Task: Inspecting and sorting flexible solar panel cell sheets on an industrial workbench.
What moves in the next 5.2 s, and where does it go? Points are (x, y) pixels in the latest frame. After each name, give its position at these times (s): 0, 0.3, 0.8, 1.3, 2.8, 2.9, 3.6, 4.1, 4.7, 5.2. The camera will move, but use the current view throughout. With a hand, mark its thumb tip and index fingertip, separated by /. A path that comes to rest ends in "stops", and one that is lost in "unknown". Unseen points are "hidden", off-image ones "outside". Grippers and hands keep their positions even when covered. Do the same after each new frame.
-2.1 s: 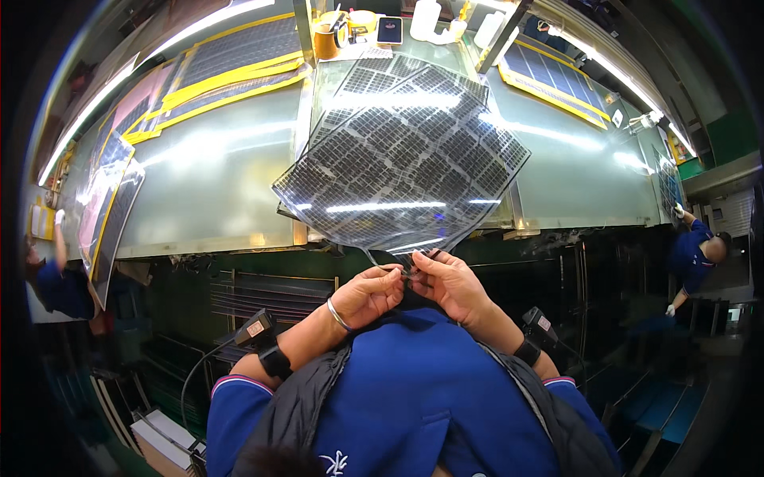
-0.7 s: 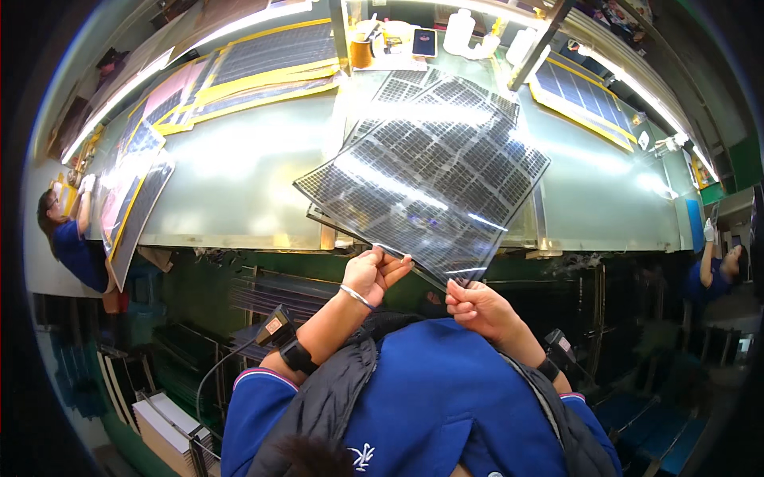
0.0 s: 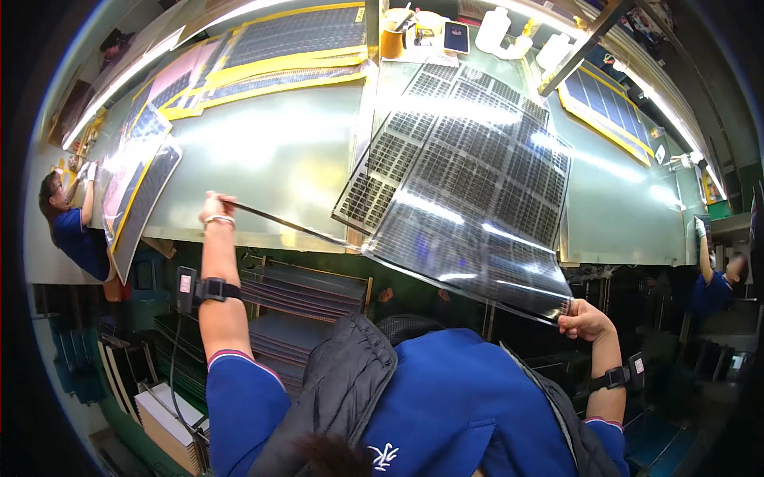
black grid-patterned flexible sheets: (477, 215) (487, 215) (454, 197) (465, 186) (498, 190) (497, 190) (496, 194) (495, 192) (472, 197) (460, 209)
thin black edge strip: (286, 223) (119, 332) hidden hidden hidden hidden hidden hidden hidden hidden
thin black edge strip: hidden hidden hidden hidden hidden hidden hidden hidden (406, 259) (325, 241)
left hand: (199, 199)/(205, 202) (134, 325)/(154, 344) (211, 262)/(219, 250) (444, 286)/(444, 283) (481, 286)/(487, 291) (480, 286)/(486, 292) (482, 297)/(468, 284) (455, 312)/(466, 308) (394, 247)/(399, 255) (286, 220)/(290, 222)
right hand: (561, 320)/(565, 319) (556, 322)/(558, 318) (520, 304)/(512, 300) (514, 289)/(510, 283) (509, 287)/(497, 289) (511, 285)/(497, 287) (502, 266)/(486, 273) (519, 258)/(510, 265) (493, 285)/(486, 291) (526, 308)/(525, 317)

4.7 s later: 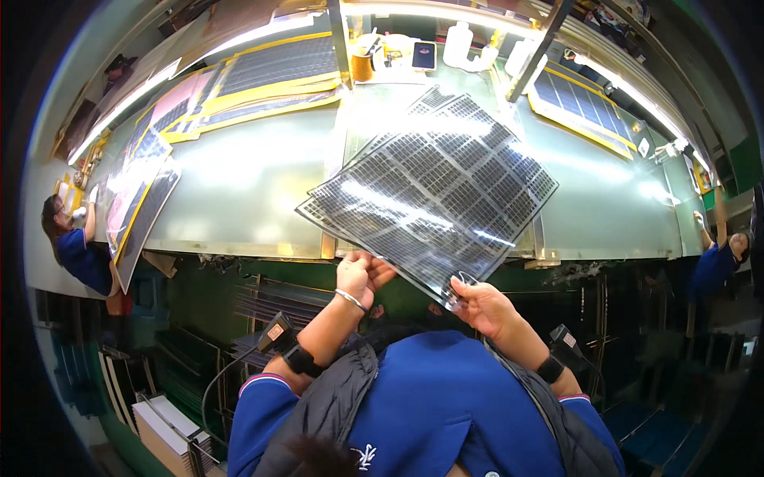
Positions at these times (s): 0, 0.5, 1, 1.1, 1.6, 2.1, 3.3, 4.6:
black grid-patterned flexible sheets: (432, 197) (426, 211) (459, 215) (467, 213) (478, 210) (491, 206) (565, 168) (385, 232)
thin black edge strip: (376, 259) (309, 250) (198, 271) (179, 293) hidden hidden hidden hidden
left hand: (364, 248)/(369, 255) (274, 231)/(277, 232) (157, 292)/(163, 292) (146, 332)/(153, 336) (220, 262)/(225, 259) (238, 252)/(250, 243) (409, 163)/(410, 147) (270, 234)/(271, 213)
right hand: (456, 278)/(450, 284) (496, 302)/(497, 312) (545, 293)/(548, 294) (542, 294)/(544, 293) (558, 303)/(550, 300) (517, 316)/(509, 315) (674, 306)/(671, 299) (526, 241)/(524, 224)

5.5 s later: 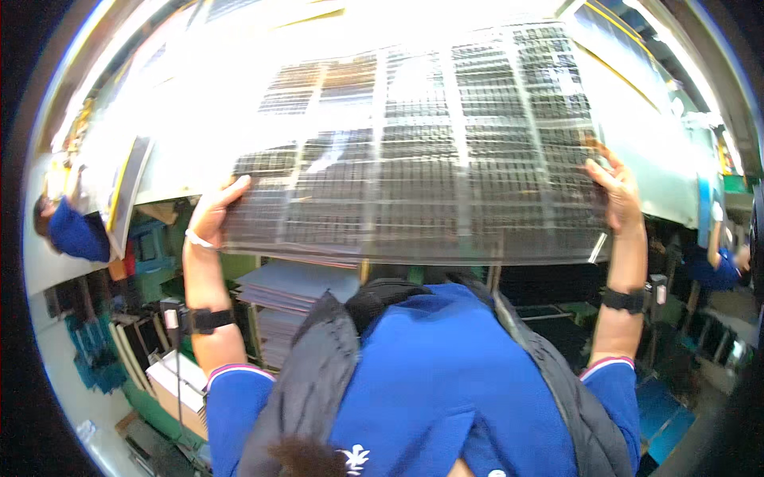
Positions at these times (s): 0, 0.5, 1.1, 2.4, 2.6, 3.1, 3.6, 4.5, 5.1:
black grid-patterned flexible sheets: (420, 161) (406, 146) (416, 148) (507, 107) (616, 81) hidden hidden (448, 87) (410, 70)
left hand: (246, 181)/(254, 175) (249, 170)/(260, 166) (279, 185)/(286, 175) (319, 115)/(294, 95) (410, 62)/outside (591, 119)/(594, 92) (612, 144)/(610, 94) (415, 146)/(411, 146) (246, 135)/(246, 135)
right hand: (592, 163)/(589, 144) (593, 170)/(590, 149) (572, 170)/(573, 183) (644, 118)/(641, 109) unknown

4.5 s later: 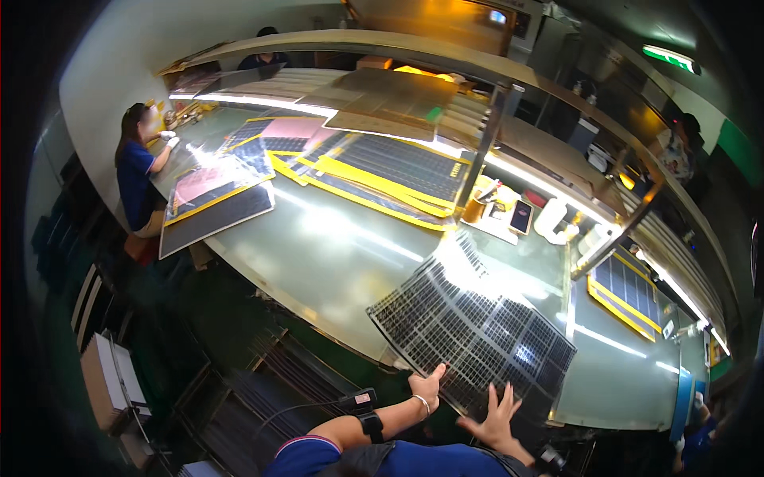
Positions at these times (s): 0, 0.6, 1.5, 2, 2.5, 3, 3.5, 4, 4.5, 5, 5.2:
black grid-patterned flexible sheets: (477, 334) (459, 314) (459, 314) (459, 314) (459, 314) (459, 314) (459, 314) (470, 332) (477, 351) (496, 381) (500, 373)
clear plastic sleeve with yellow edges: (376, 185) (376, 185) (370, 184) (373, 160) (326, 228) (346, 279) (319, 307) (342, 259) (354, 264) stops
left hand: (444, 365)/(441, 364) (340, 299)/(336, 297) (301, 275)/(282, 264) (300, 276)/(282, 264) (267, 276)/(272, 271) (251, 300)/(266, 307) (223, 364)/(226, 361) (334, 317)/(342, 315) (466, 410)/(470, 413) (454, 437)/(452, 436) (457, 412)/(456, 411)
right hand: (467, 415)/(497, 382) (471, 397)/(486, 367) (382, 216)/(380, 211) (389, 168)/(384, 163) (362, 282)/(353, 273) (386, 344)/(375, 334) (375, 380)/(361, 367) (535, 402)/(555, 415) (511, 432)/(496, 433) (577, 371)/(559, 376) (564, 377)/(560, 371)

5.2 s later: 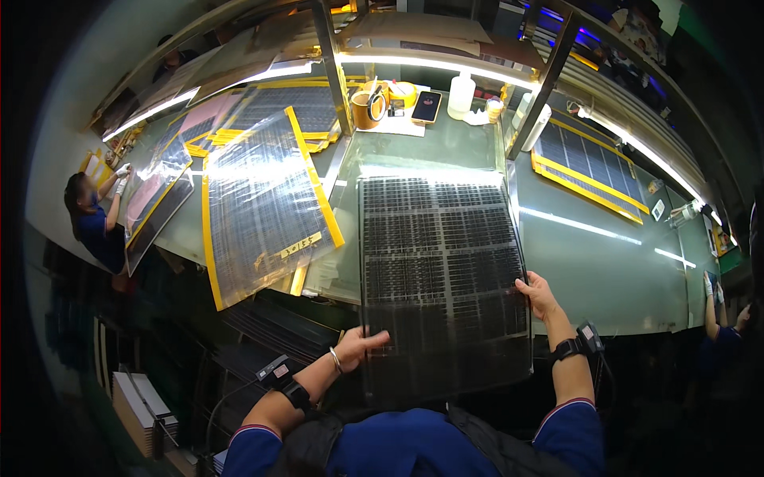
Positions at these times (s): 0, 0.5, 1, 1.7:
black grid-patterned flexible sheets: (444, 284) (456, 230) (444, 244) (317, 276)
clear plastic sleeve with yellow edges: (265, 205) (265, 205) (267, 205) (253, 228)
left hand: (385, 335)/(389, 334) (483, 321)/(476, 283) (256, 290)/(255, 283) (228, 206)/(226, 205)
right hand: (519, 280)/(515, 272) (463, 260)/(484, 271) (515, 317)/(527, 322) (419, 358)/(425, 353)

